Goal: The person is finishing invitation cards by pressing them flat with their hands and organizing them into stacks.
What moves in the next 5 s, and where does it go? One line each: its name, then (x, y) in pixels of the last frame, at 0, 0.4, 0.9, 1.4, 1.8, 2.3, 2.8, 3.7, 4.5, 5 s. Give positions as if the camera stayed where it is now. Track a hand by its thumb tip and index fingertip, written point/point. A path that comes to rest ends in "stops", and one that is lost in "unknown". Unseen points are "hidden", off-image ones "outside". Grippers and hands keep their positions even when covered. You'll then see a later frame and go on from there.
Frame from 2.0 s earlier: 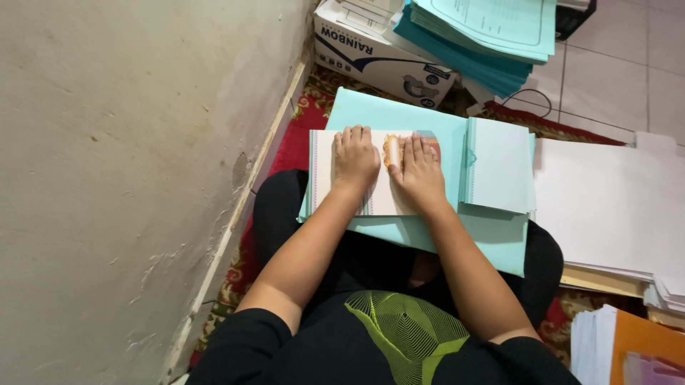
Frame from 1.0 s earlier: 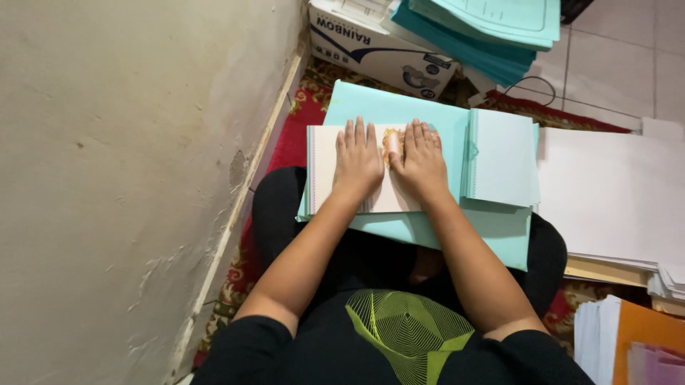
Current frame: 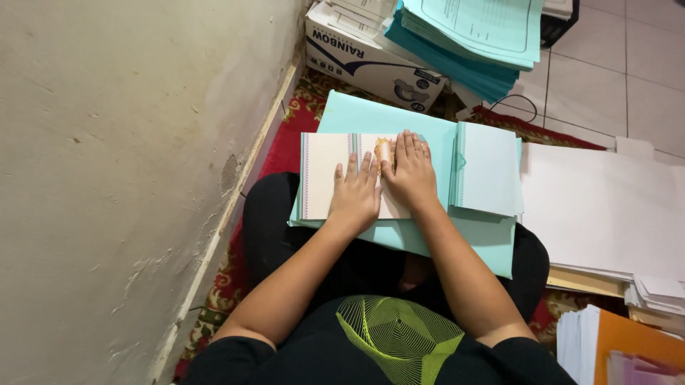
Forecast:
left hand: (380, 186)/(376, 163) (380, 155)/(373, 133) (379, 194)/(379, 168) (376, 177)/(379, 150) (375, 178)/(379, 151) (374, 170)/(371, 145) (381, 166)/(372, 143) (378, 180)/(378, 156) (376, 189)/(376, 162) (382, 214)/(389, 208)
right hand: (382, 164)/(399, 137) (383, 166)/(400, 138) (382, 165)/(399, 138) (345, 200)/(338, 181) (356, 202)/(350, 186) (385, 182)/(393, 159) (380, 185)/(391, 156) (380, 185)/(392, 155) (449, 180)/(474, 170) (446, 192)/(471, 177)

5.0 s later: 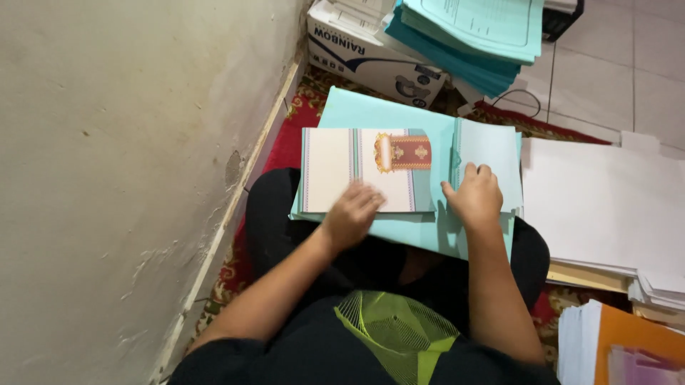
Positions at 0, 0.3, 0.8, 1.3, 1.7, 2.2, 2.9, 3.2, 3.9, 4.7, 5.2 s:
cream and teal folding invitation card: (487, 154) (487, 154) (487, 154) (487, 154) (487, 154) (487, 154) (487, 154) (487, 154) (483, 162) (419, 142) (384, 164)
left hand: (381, 207)/(387, 201) (355, 301)/(359, 297) (357, 312)/(371, 287) (365, 310)/(374, 289) (378, 286)/(366, 282) (401, 263)/(393, 260) (480, 349)/(483, 338) (432, 178)/(430, 175) (410, 178)/(410, 174) (362, 179)/(344, 163) (356, 175)/(356, 196)
right hand: (445, 186)/(470, 171) (435, 189)/(470, 168) (433, 188)/(468, 171) (437, 186)/(469, 170) (443, 184)/(469, 170) (447, 184)/(465, 178) (445, 186)/(463, 185) (443, 194)/(465, 175) (460, 203)/(465, 186) (470, 192)/(470, 194) (434, 192)/(433, 190)

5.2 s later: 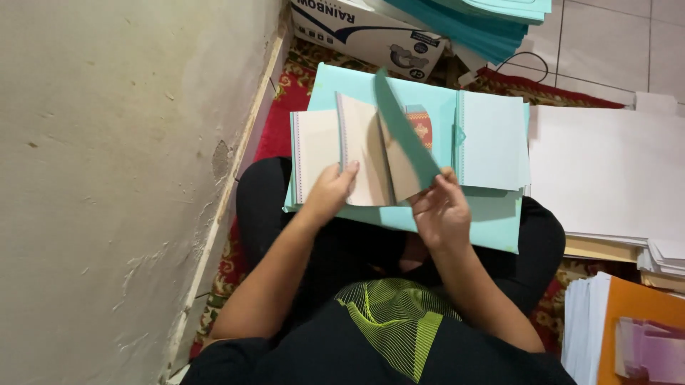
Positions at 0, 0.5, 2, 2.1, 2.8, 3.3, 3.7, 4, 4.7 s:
cream and teal folding invitation card: (385, 150) (364, 159) stops
left hand: (355, 163)/(356, 186) (324, 170)/(320, 163) (304, 172)/(292, 150) (299, 163)/(276, 127) (371, 151)/(367, 127) (360, 134)/(354, 111) stops
right hand: (441, 178)/(440, 176) (400, 183)/(403, 166) (383, 165)/(399, 136) (384, 165)/(398, 133) (381, 145)/(404, 118) (377, 210)/(386, 155) (376, 162)/(398, 129) (378, 154)/(394, 123) (376, 142)/(394, 115)

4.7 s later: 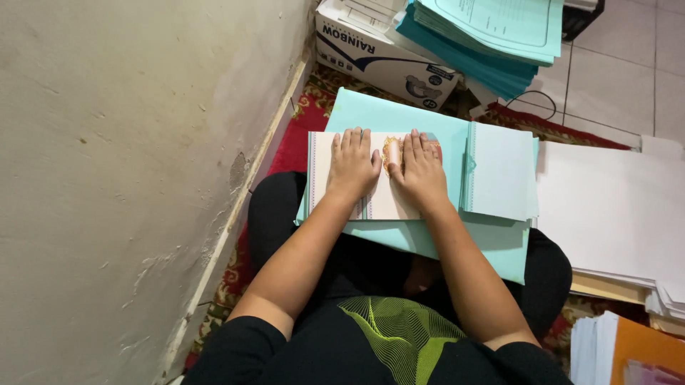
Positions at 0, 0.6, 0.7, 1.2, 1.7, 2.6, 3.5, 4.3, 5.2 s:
left hand: (378, 155)/(368, 132) (385, 186)/(379, 158) (387, 201)/(383, 173) (386, 158)/(382, 136) (381, 154)/(371, 133) (380, 153)/(367, 132) (386, 198)/(386, 171) (384, 155)/(381, 135) (394, 199)/(393, 172)
right hand: (388, 163)/(407, 139) (388, 174)/(407, 147) (388, 176)/(407, 147) (389, 177)/(408, 148) (390, 185)/(404, 155) (386, 193)/(406, 161) (388, 166)/(408, 138) (394, 191)/(408, 160) (397, 176)/(405, 146)

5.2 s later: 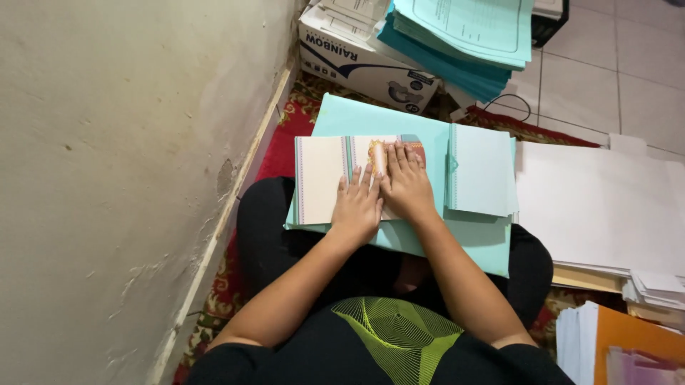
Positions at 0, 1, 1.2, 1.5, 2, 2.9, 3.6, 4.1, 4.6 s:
left hand: (381, 200)/(379, 175) (370, 174)/(363, 150) (371, 160)/(358, 138) (372, 157)/(357, 137) (370, 158)/(356, 137) (369, 200)/(372, 174) (374, 193)/(368, 168) stops
right hand: (384, 179)/(390, 149) (385, 178)/(392, 150) (385, 179)/(392, 150) (388, 180)/(397, 154) (378, 166)/(392, 139) (381, 179)/(394, 150) (379, 180)/(394, 150) (380, 167)/(396, 143) (425, 209)/(427, 194)

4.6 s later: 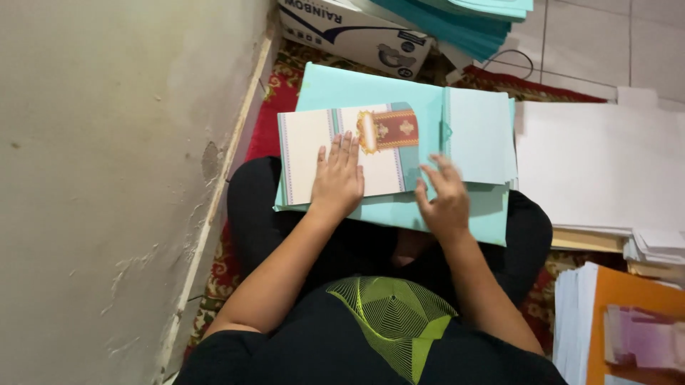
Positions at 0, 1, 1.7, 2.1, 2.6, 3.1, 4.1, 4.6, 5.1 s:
cream and teal folding invitation card: (478, 136) (479, 132) (376, 170) (368, 147) (380, 162) (358, 150) (345, 152) stops
left hand: (361, 168)/(356, 139) (360, 170)/(357, 142) (329, 159)/(342, 149) (362, 189)/(338, 159) (371, 180)/(380, 156) (317, 166)/(304, 170) (314, 169)/(294, 148) (315, 172)/(301, 144) (345, 162)/(345, 140)
right hand: (417, 181)/(419, 165) (488, 175)/(483, 157) (438, 182)/(443, 180) (414, 191)/(421, 192) (387, 196)/(383, 186) (412, 167)/(415, 162) (400, 166)/(402, 148) (401, 165)/(402, 147) (394, 167)/(401, 144)

